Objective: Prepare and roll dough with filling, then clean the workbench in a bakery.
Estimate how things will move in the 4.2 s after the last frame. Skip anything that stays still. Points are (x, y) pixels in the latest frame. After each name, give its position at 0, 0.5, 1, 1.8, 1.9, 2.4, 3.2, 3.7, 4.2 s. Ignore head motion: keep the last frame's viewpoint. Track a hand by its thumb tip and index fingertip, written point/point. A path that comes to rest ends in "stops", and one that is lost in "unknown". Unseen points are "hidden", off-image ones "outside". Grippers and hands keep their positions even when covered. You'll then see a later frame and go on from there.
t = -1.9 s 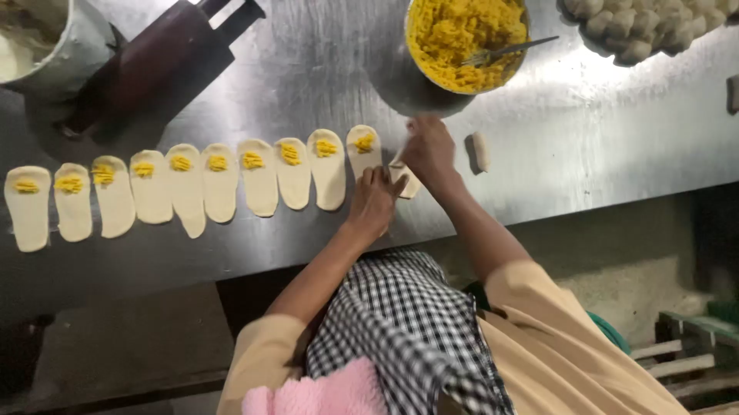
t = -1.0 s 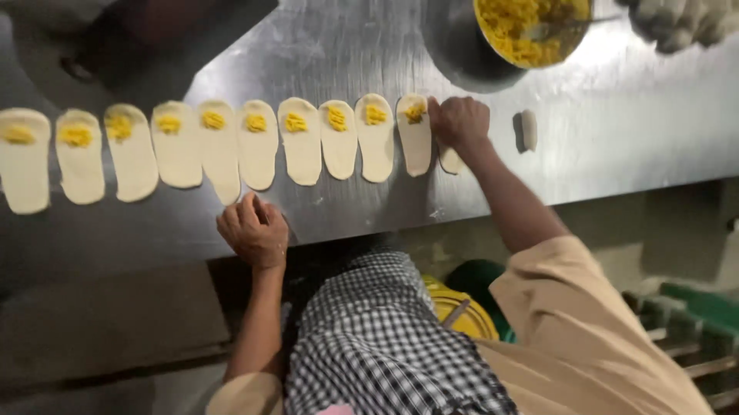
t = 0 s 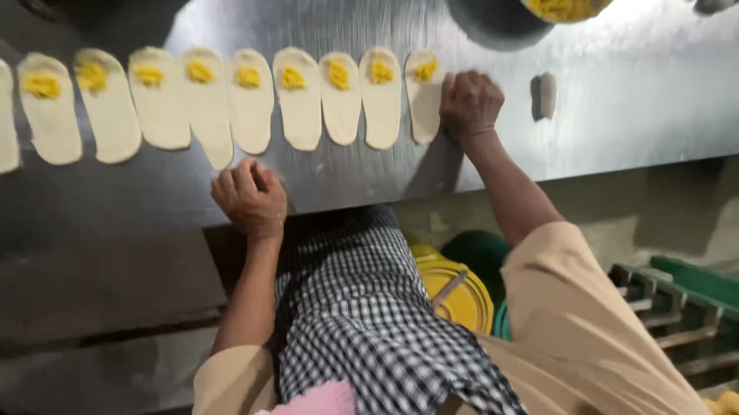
dough strip with yellow filling: (456, 137) (447, 153) (439, 169) (467, 158) (512, 136) (566, 95) stops
dough strip with yellow filling: (424, 96) (424, 96) (424, 96) (424, 96) (424, 96) (424, 96) (459, 116) (462, 103) (461, 109)
left hand: (258, 165)/(253, 163) (253, 162)/(248, 161) (258, 166)/(254, 162) (272, 158)/(268, 155) (278, 155)/(273, 150) (452, 72)/(464, 56) (485, 103)/(484, 80) (488, 98)/(493, 87) (470, 140)/(474, 119)
right hand: (450, 75)/(458, 90) (446, 85)/(455, 98) (425, 183)/(455, 149) (483, 163)/(490, 151) (531, 135)/(540, 129) (533, 90)/(537, 72) (495, 105)/(508, 79) (487, 111)/(489, 100) (467, 71)/(481, 63)

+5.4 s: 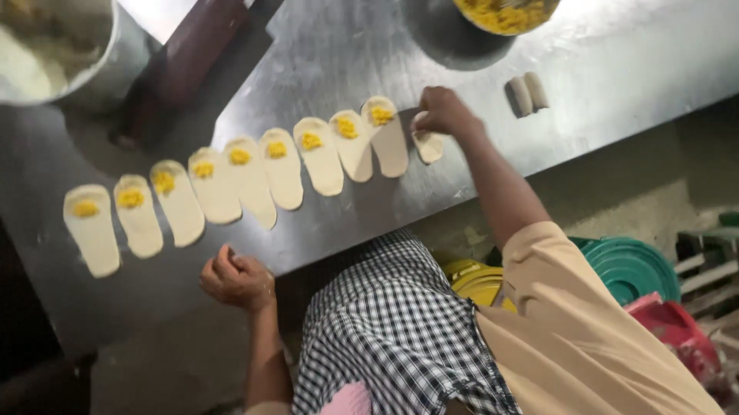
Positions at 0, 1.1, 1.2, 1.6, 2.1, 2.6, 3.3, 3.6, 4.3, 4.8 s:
dough strip with yellow filling: (427, 138) (418, 151) (420, 153) (425, 154) hidden hidden hidden hidden (528, 87) (557, 71)
dough strip with yellow filling: (386, 136) (386, 136) (386, 136) (386, 136) (386, 136) (386, 136) (386, 136) (386, 136) (386, 136) (402, 140)
left hand: (231, 257)/(227, 247) (218, 259)/(214, 259) (221, 259)/(216, 257) (216, 253)/(217, 249) (222, 250)/(224, 247) (224, 246)/(223, 243) (229, 256)/(227, 252) (224, 256)/(222, 254) (314, 180)/(306, 173) (395, 101)/(400, 94)
right hand: (418, 129)/(424, 106) (391, 96)/(402, 111) (390, 102)/(404, 121) (400, 111)/(411, 122) (409, 115)/(423, 126) (407, 124)/(418, 134) (394, 158)/(419, 122) (389, 169)/(413, 129) (524, 92)/(537, 78) (418, 100)/(416, 90)

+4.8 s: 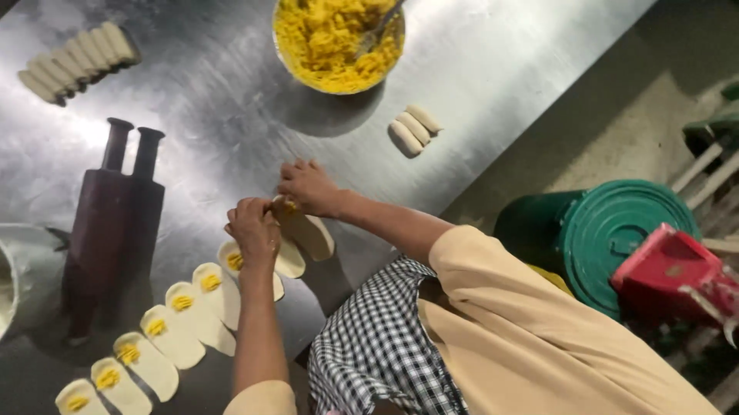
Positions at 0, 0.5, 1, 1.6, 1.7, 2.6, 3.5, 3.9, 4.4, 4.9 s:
dough strip with yellow filling: (307, 228) (302, 233) (306, 224) (295, 205) (300, 212) (295, 204) (288, 214) (293, 231) (298, 253) (305, 278)
left hand: (271, 213)/(271, 206) (280, 237)/(260, 228) (280, 215)/(276, 217) (298, 234)/(287, 207) (294, 236)/(287, 214) (167, 389)/(163, 387) (158, 395)/(155, 394) (159, 394)/(156, 392) stops
right hand: (289, 203)/(283, 195) (301, 219)/(292, 206) (296, 204)/(300, 194) (295, 183)/(286, 177) (263, 177)/(268, 173) (251, 188)/(258, 185) (241, 192)/(263, 192) (243, 202)/(257, 202) (262, 205)/(282, 207) (298, 301)/(297, 260)

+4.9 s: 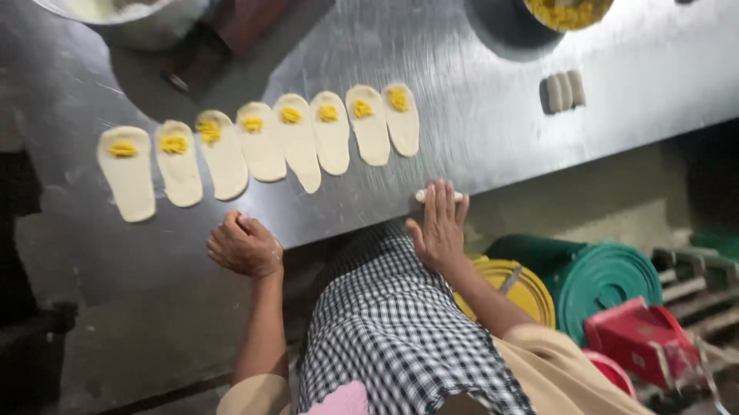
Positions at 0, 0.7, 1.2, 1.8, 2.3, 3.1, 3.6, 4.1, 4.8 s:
dough strip with yellow filling: (439, 197) (483, 143) (594, 70) stops
dough strip with yellow filling: (402, 119) (402, 119) (402, 119) (438, 113) (432, 114) (438, 108) (440, 110) (443, 119) (445, 123)
dough strip with yellow filling: (368, 124) (368, 124) (368, 124) (368, 124) (368, 124) (368, 124) (368, 124) (419, 123) (403, 95)
left hand: (239, 216)/(235, 213) (279, 183)/(279, 179) (412, 93)/(417, 83) (441, 108)/(443, 93) (430, 99)/(429, 93) (441, 102)/(442, 89) (447, 140)/(454, 100) (424, 105)/(429, 98) (391, 99)/(397, 79)
right hand: (410, 214)/(433, 179) (496, 146)/(494, 148) (490, 97)/(488, 90) (466, 109)/(460, 98) (442, 100)/(450, 96) (452, 108)/(454, 100) (445, 103)/(440, 85) (442, 108)/(436, 98) (441, 107)/(439, 103)

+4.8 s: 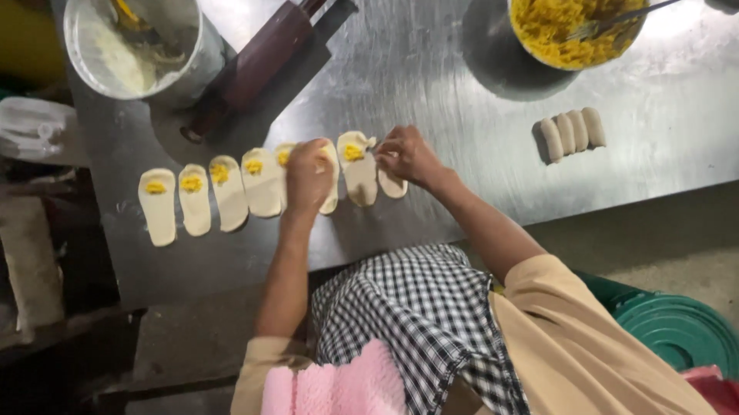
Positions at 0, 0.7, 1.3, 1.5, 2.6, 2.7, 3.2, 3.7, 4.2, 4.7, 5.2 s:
dough strip with yellow filling: (391, 173) (381, 158) (382, 150) (377, 159) hidden hidden (374, 208) (445, 166) (523, 121) (597, 85) (597, 85)
dough strip with yellow filling: (358, 168) (358, 168) (358, 168) (358, 168) (358, 168) (358, 168) (358, 168) (358, 168) (358, 168) (402, 138) (405, 133)
left hand: (323, 158)/(325, 140) (205, 239)/(200, 237) (206, 239)/(202, 239) (208, 241)/(204, 240) (205, 242)/(202, 242) (205, 241)/(200, 243) (208, 240)/(203, 240) (209, 233)/(204, 233) (211, 234)/(212, 237) (379, 107)/(387, 98) (398, 128)/(398, 124)
right hand: (380, 160)/(378, 156) (357, 102)/(367, 106) (357, 99)/(377, 112) (361, 107)/(375, 120) (355, 136)/(373, 153) (354, 146)/(367, 151) (355, 230)/(368, 194) (352, 126)/(377, 88) (519, 110)/(529, 116) (411, 103)/(402, 88) (438, 124)/(426, 115)

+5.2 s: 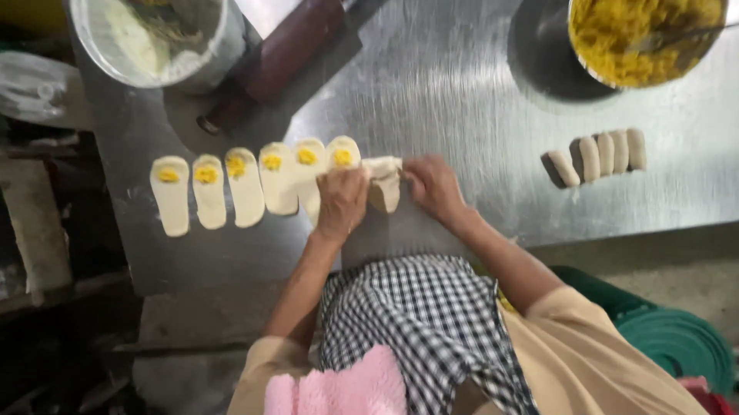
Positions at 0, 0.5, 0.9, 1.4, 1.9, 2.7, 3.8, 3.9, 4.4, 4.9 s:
dough strip with yellow filling: (383, 181) (386, 183) (393, 180) (395, 175) (386, 180) (392, 181) hidden hidden (372, 236) (367, 203)
left hand: (371, 186)/(371, 182) (381, 177)/(376, 171) (385, 174)/(384, 170) (385, 185)/(376, 183) (202, 255)/(194, 254) (190, 255)/(177, 255) (195, 251)/(180, 253) (196, 250)/(182, 253) stops
right hand: (413, 182)/(401, 174) (392, 174)/(399, 170) (407, 189)/(403, 174) (390, 141)/(391, 129) (356, 136)/(360, 131) (355, 140)/(373, 153) (362, 167)/(380, 179) (358, 172)/(380, 177) (343, 276)/(366, 240) (339, 234)/(355, 199)

